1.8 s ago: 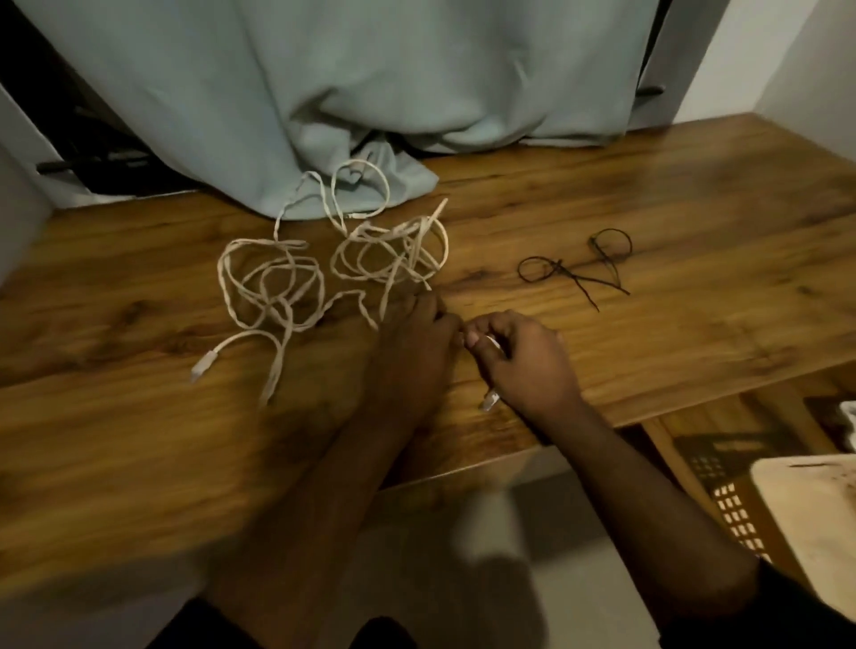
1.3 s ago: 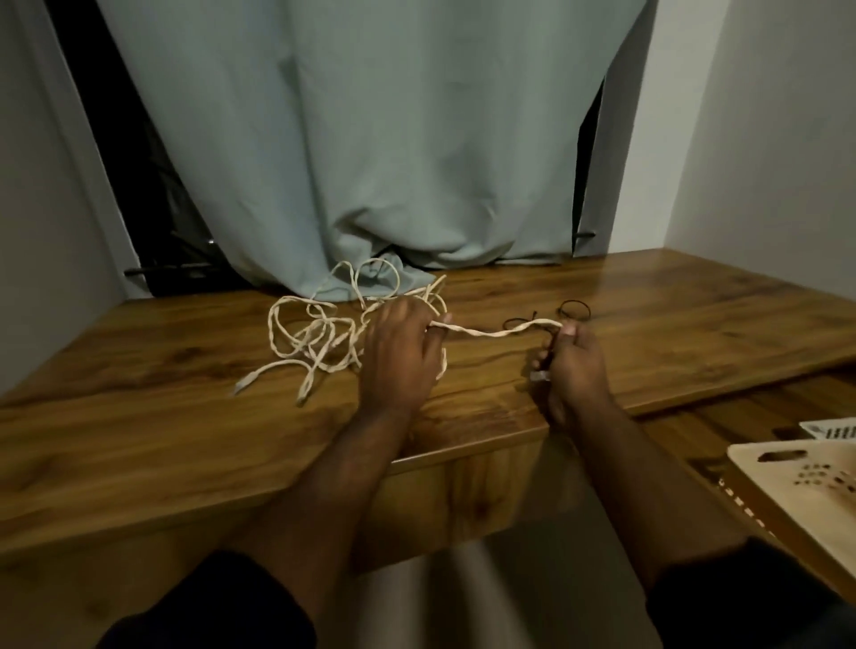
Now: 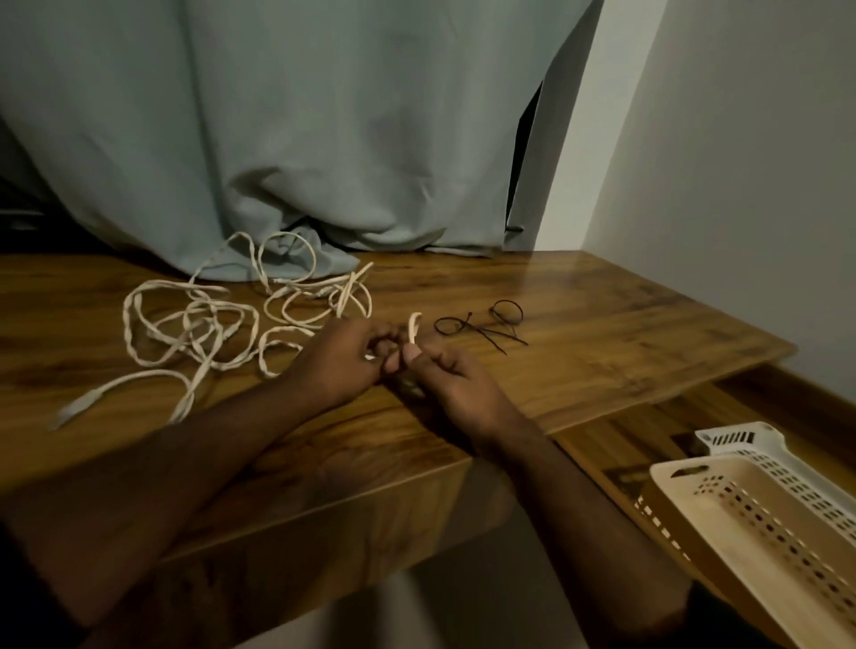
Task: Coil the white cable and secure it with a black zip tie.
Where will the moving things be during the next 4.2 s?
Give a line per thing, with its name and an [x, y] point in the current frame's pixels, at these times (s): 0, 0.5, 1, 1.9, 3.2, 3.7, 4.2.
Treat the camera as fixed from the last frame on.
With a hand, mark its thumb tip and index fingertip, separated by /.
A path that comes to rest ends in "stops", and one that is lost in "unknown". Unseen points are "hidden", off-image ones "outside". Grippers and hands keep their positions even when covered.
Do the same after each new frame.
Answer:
white twisted network cable: [288, 345] [351, 431] [302, 363] [357, 350] [355, 354] [357, 358] [397, 341]
left hand: [396, 360]/[411, 344] [420, 327]/[432, 347] [440, 357]/[440, 373] [479, 387]/[511, 380] [486, 342]/[469, 351] [490, 370]/[490, 362] [503, 379]/[502, 368]
right hand: [401, 350]/[384, 373] [417, 336]/[398, 379] [470, 319]/[422, 332] [513, 392]/[518, 348] [572, 336]/[535, 352] [480, 360]/[467, 367] [464, 395]/[478, 314]

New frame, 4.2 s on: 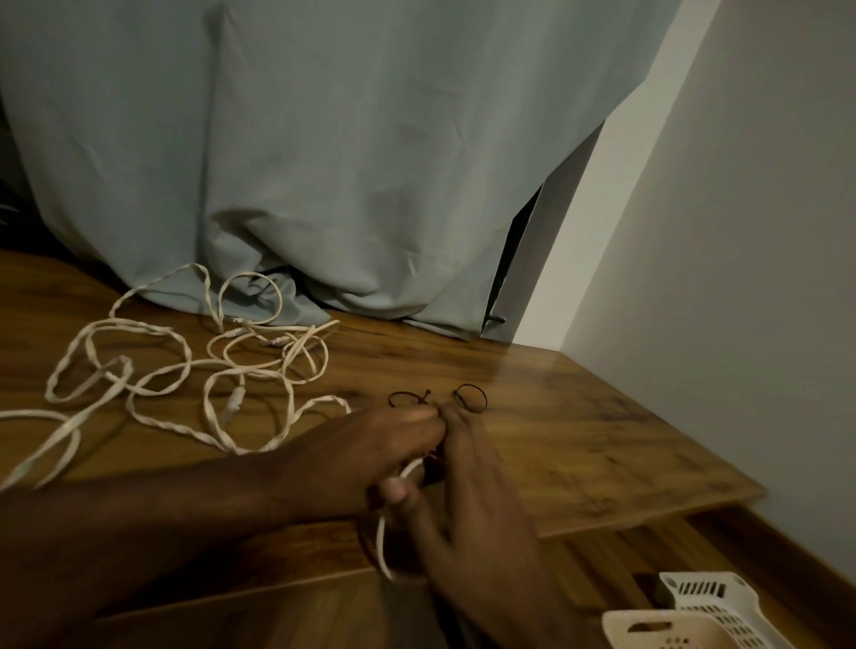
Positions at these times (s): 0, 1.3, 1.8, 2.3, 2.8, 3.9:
white twisted network cable: [321, 401] [435, 481] [429, 605] [430, 463] [383, 528] [453, 454]
left hand: [441, 471]/[443, 458] [411, 439]/[397, 432] [433, 466]/[445, 446] [406, 423]/[394, 426] [422, 464]/[456, 414] [420, 455]/[377, 464]
right hand: [385, 481]/[426, 389] [523, 439]/[488, 470] [421, 460]/[401, 462] [540, 440]/[535, 428] [421, 459]/[411, 442] [507, 448]/[500, 432]

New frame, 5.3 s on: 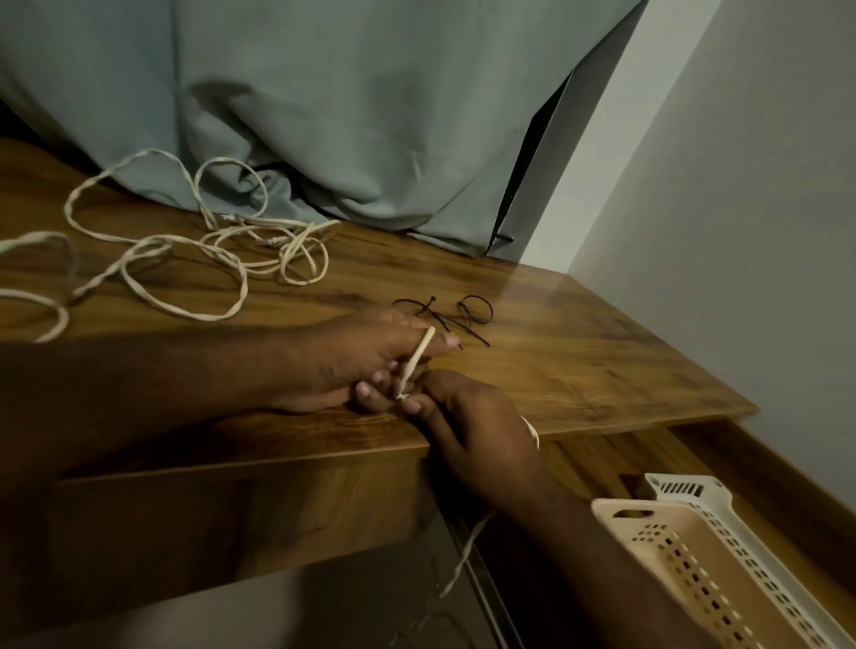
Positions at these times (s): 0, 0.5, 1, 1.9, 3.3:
white twisted network cable: [415, 368] [407, 359] [422, 377] [449, 355] [453, 349]
right hand: [406, 393]/[410, 409] [397, 389]/[429, 334] [401, 391]/[420, 361] [473, 344]/[467, 344] [449, 348]/[407, 352]

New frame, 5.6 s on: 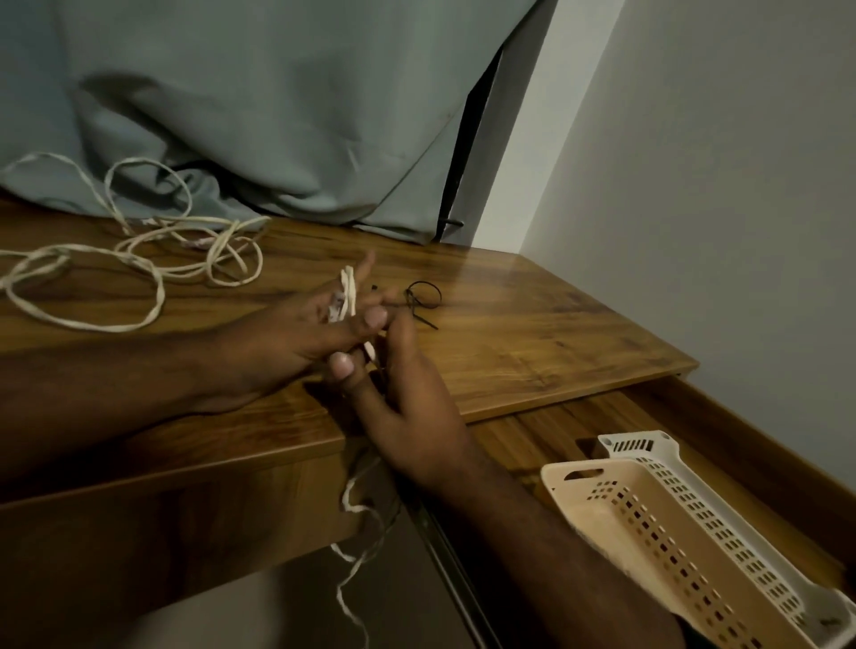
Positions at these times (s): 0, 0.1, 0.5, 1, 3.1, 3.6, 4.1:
white twisted network cable: [353, 314] [346, 311] [327, 327] [401, 362] [330, 330] [380, 349] [370, 345]
left hand: [384, 309]/[396, 274] [377, 310]/[392, 283] [338, 303]/[380, 276] [375, 389]/[406, 383] [333, 224]/[359, 252] [403, 366]/[372, 382] [398, 379]/[358, 364]
right hand: [342, 354]/[356, 314] [343, 355]/[339, 342] [337, 353]/[337, 391] [370, 390]/[368, 382] [336, 369]/[338, 387] [373, 375]/[362, 375] [371, 366]/[358, 361]

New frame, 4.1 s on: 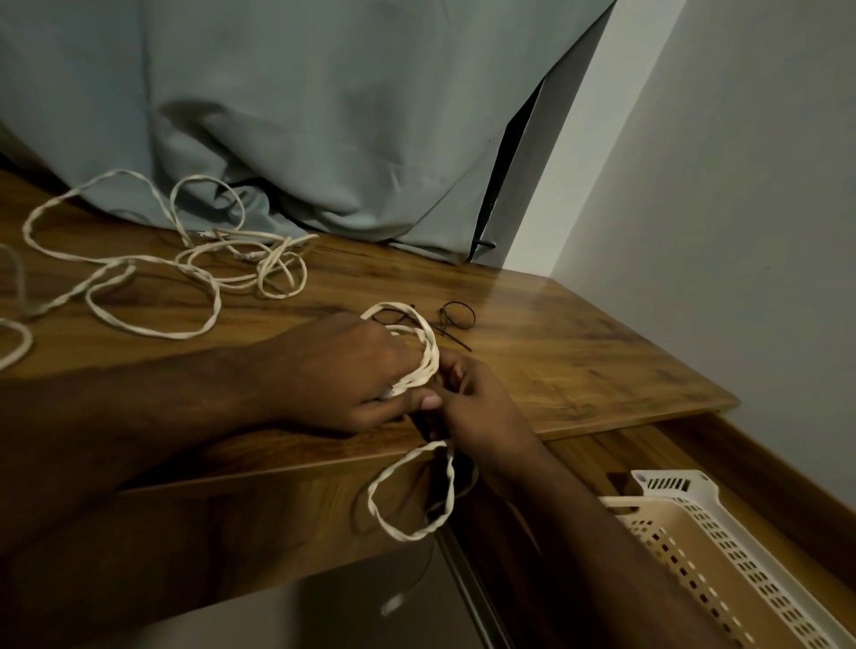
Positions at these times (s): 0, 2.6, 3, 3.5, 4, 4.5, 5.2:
white twisted network cable: [412, 364] [362, 319] [323, 314] [312, 308] [335, 283] [381, 350] [371, 291]
left hand: [440, 400]/[403, 383] [376, 241]/[413, 277] [363, 249]/[375, 277] [326, 295]/[335, 294] [343, 202]/[387, 228] [408, 386]/[383, 410] [413, 327]/[417, 304]
right hand: [410, 384]/[397, 378] [390, 382]/[413, 405] [329, 423]/[351, 421] [408, 351]/[386, 360] [442, 350]/[425, 359] [440, 334]/[436, 369] [413, 344]/[393, 401]

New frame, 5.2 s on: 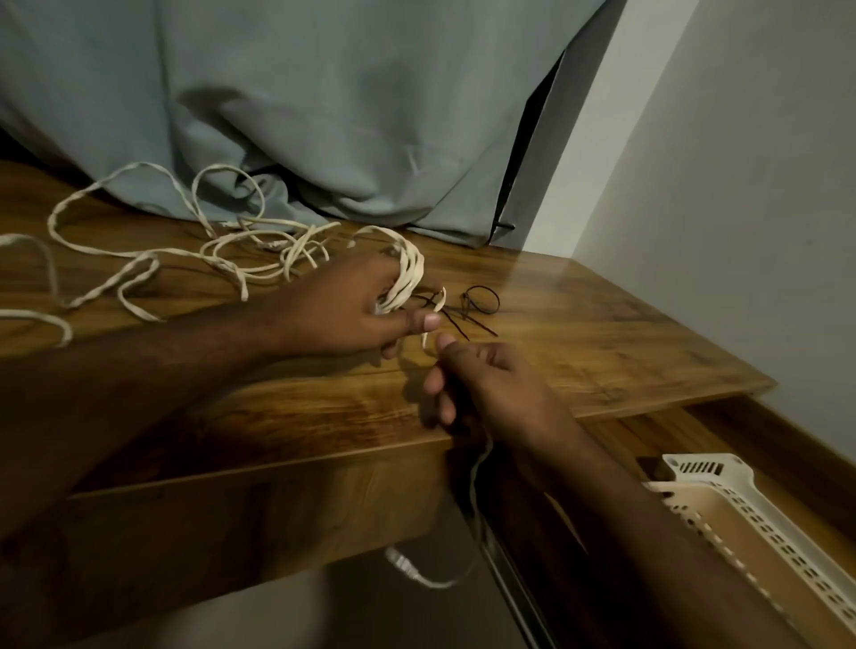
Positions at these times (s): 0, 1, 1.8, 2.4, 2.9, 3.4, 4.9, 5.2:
white twisted network cable: [401, 277] [410, 264] [378, 254] [413, 298] [391, 299] [369, 283] [398, 363] [396, 370]
left hand: [446, 313]/[447, 290] [442, 257]/[447, 288] [393, 225]/[436, 224] [450, 344]/[445, 344] [395, 239]/[437, 291] [399, 259]/[416, 277] [445, 275]/[438, 347] [446, 275]/[420, 352]
right hand: [445, 330]/[426, 388] [441, 333]/[410, 336] [453, 339]/[462, 388] [459, 293]/[441, 331] [388, 370]/[403, 332] [377, 400]/[385, 381] [445, 335]/[415, 345] [424, 348]/[422, 349]

